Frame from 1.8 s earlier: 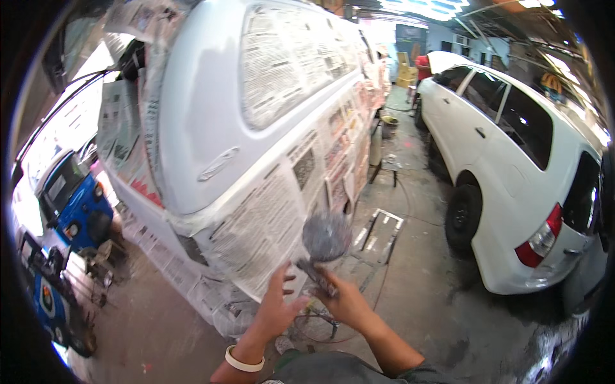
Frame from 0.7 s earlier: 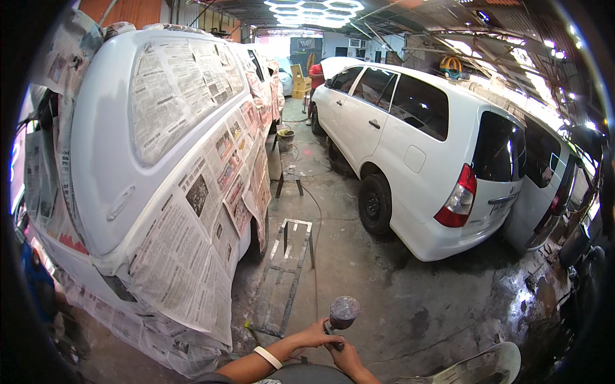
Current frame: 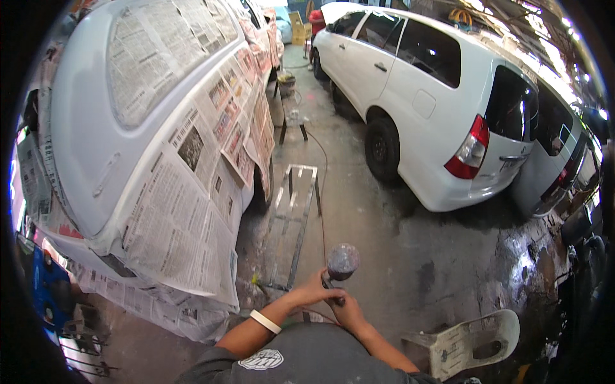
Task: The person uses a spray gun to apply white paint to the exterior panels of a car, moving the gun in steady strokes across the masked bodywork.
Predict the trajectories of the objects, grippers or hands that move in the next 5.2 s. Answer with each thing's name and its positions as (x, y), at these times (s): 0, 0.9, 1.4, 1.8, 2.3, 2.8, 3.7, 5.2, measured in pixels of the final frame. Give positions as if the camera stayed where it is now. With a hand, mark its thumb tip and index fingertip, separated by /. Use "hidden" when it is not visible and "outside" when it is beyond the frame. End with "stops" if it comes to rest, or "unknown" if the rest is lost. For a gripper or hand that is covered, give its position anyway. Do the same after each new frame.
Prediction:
paint spray gun with cup: (338, 269) (337, 267) (336, 267) (333, 266) (305, 273) (225, 323) (117, 323) (83, 299)
left hand: (341, 295)/(328, 271) (342, 291)/(324, 267) (341, 291)/(322, 268) (339, 290)/(321, 268) (314, 295)/(293, 274) (238, 344)/(218, 330) outside (90, 335)/(95, 337)
right hand: (327, 299)/(332, 295) (327, 296)/(333, 293) (326, 296)/(333, 292) (324, 296)/(331, 291) (303, 302)/(308, 295) (245, 350)/(232, 336) (123, 341)/(131, 343) (80, 305)/(85, 307)

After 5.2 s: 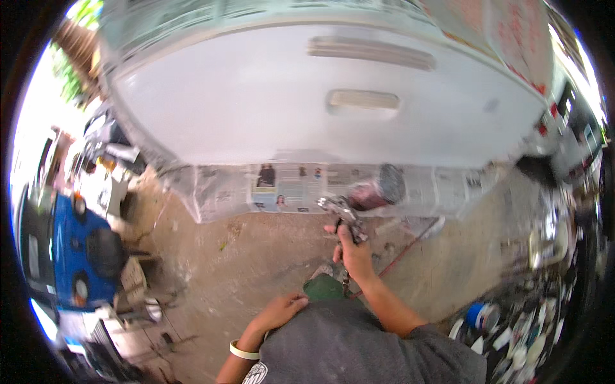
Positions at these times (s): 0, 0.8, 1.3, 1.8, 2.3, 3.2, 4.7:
paint spray gun with cup: (359, 204) (350, 370) (326, 365) (383, 142) (358, 66) (420, 117) (366, 200)
left hand: (304, 300)/(304, 298) (309, 288)/(311, 285) (274, 314)/(276, 315) (309, 185)/(314, 150) (316, 123)/(317, 87) (346, 109)/(333, 88) (344, 253)/(347, 251)
right hand: (339, 225)/(333, 229) (331, 378)/(338, 375) (303, 366)/(306, 365) (349, 165)/(350, 159) (327, 95)/(335, 93) (390, 152)/(391, 143) (342, 219)/(348, 220)

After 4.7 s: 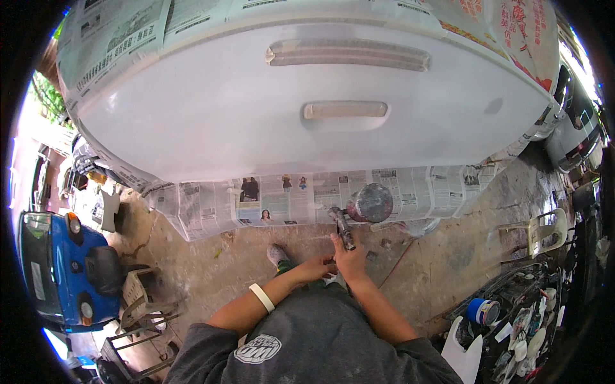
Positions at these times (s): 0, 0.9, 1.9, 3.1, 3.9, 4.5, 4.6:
paint spray gun with cup: (357, 213) (353, 215) (303, 207) (321, 218) (353, 227) (263, 214) (233, 219)
left hand: (337, 267)/(340, 263) (319, 272)/(325, 266) (228, 294)/(229, 292) (238, 275)/(239, 272) (239, 278)/(240, 276) (250, 276)/(253, 270) (251, 276)/(256, 269)
right hand: (332, 236)/(339, 234) (325, 234)/(338, 229) (279, 228)/(294, 226) (290, 235)/(302, 233) (320, 233)/(327, 237) (244, 238)/(254, 229) (219, 249)/(228, 240)

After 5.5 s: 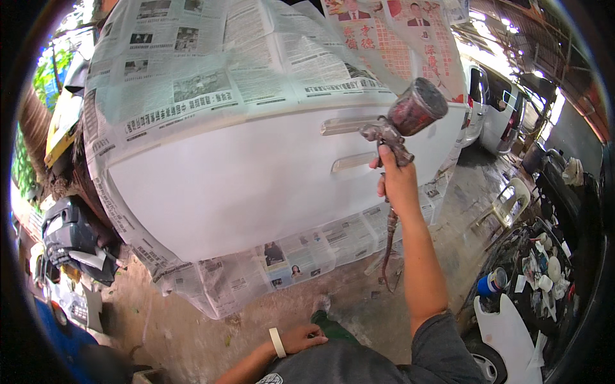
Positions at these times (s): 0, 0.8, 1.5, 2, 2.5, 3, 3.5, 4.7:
paint spray gun with cup: (399, 125) (428, 123) (383, 139) (420, 165) (467, 152) (475, 149) (467, 155) (480, 159)
left hand: (324, 340)/(320, 341) (324, 335)/(324, 335) (321, 337)/(322, 337) (327, 333)/(327, 333) (378, 301)/(372, 304) (416, 284)/(411, 286) (421, 277)/(416, 279) (427, 272)/(422, 275)
right hand: (381, 146)/(374, 154) (405, 140)/(407, 150) (373, 164)/(363, 167) (399, 187)/(398, 189) (457, 161)/(450, 165) (464, 158)/(461, 164) (462, 168)/(458, 172) (474, 166)/(466, 171)

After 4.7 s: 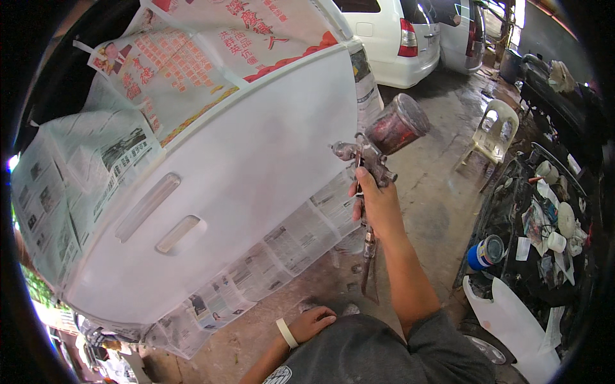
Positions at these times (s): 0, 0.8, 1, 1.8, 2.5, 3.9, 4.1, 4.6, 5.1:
paint spray gun with cup: (377, 144) (397, 128) (408, 120) (444, 121) (467, 109) (420, 100) (428, 110) (454, 111) (465, 91)
small gray plastic stool: hidden hidden hidden hidden (377, 195) (377, 195) (377, 195) (378, 209) (377, 234)
left hand: (333, 318)/(335, 316) (377, 302)/(378, 301) (391, 287)/(390, 287) (433, 226)/(423, 231) (470, 164)/(469, 166) (434, 137)/(431, 144) (421, 168)/(422, 174) (379, 222)/(383, 222) (373, 243)/(372, 249)
right hand: (359, 168)/(353, 174) (379, 153)/(386, 155) (390, 144)/(396, 151) (430, 142)/(430, 136) (465, 119)/(463, 121) (431, 105)/(427, 106) (440, 114)/(435, 115) (463, 114)/(459, 114) (472, 93)/(471, 92)

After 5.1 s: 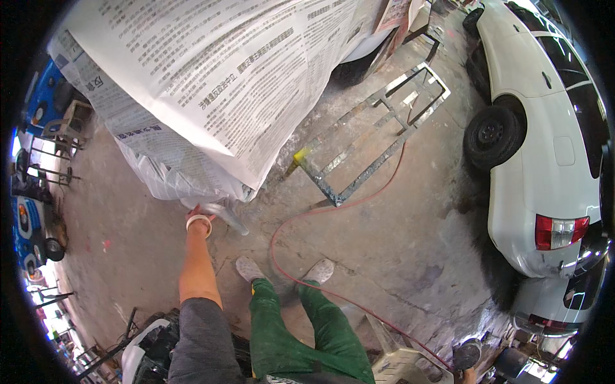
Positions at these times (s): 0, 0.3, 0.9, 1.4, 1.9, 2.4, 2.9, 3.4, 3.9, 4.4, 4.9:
paint spray gun with cup: (465, 357) (467, 353) (480, 318) hidden hidden hidden hidden hidden hidden hidden hidden
left hand: (195, 205)/(195, 206) (222, 218)/(218, 211) (359, 337)/(370, 317) unknown
right hand: (456, 373)/(459, 368) (449, 366)/(452, 359) (436, 372)/(444, 347) unknown

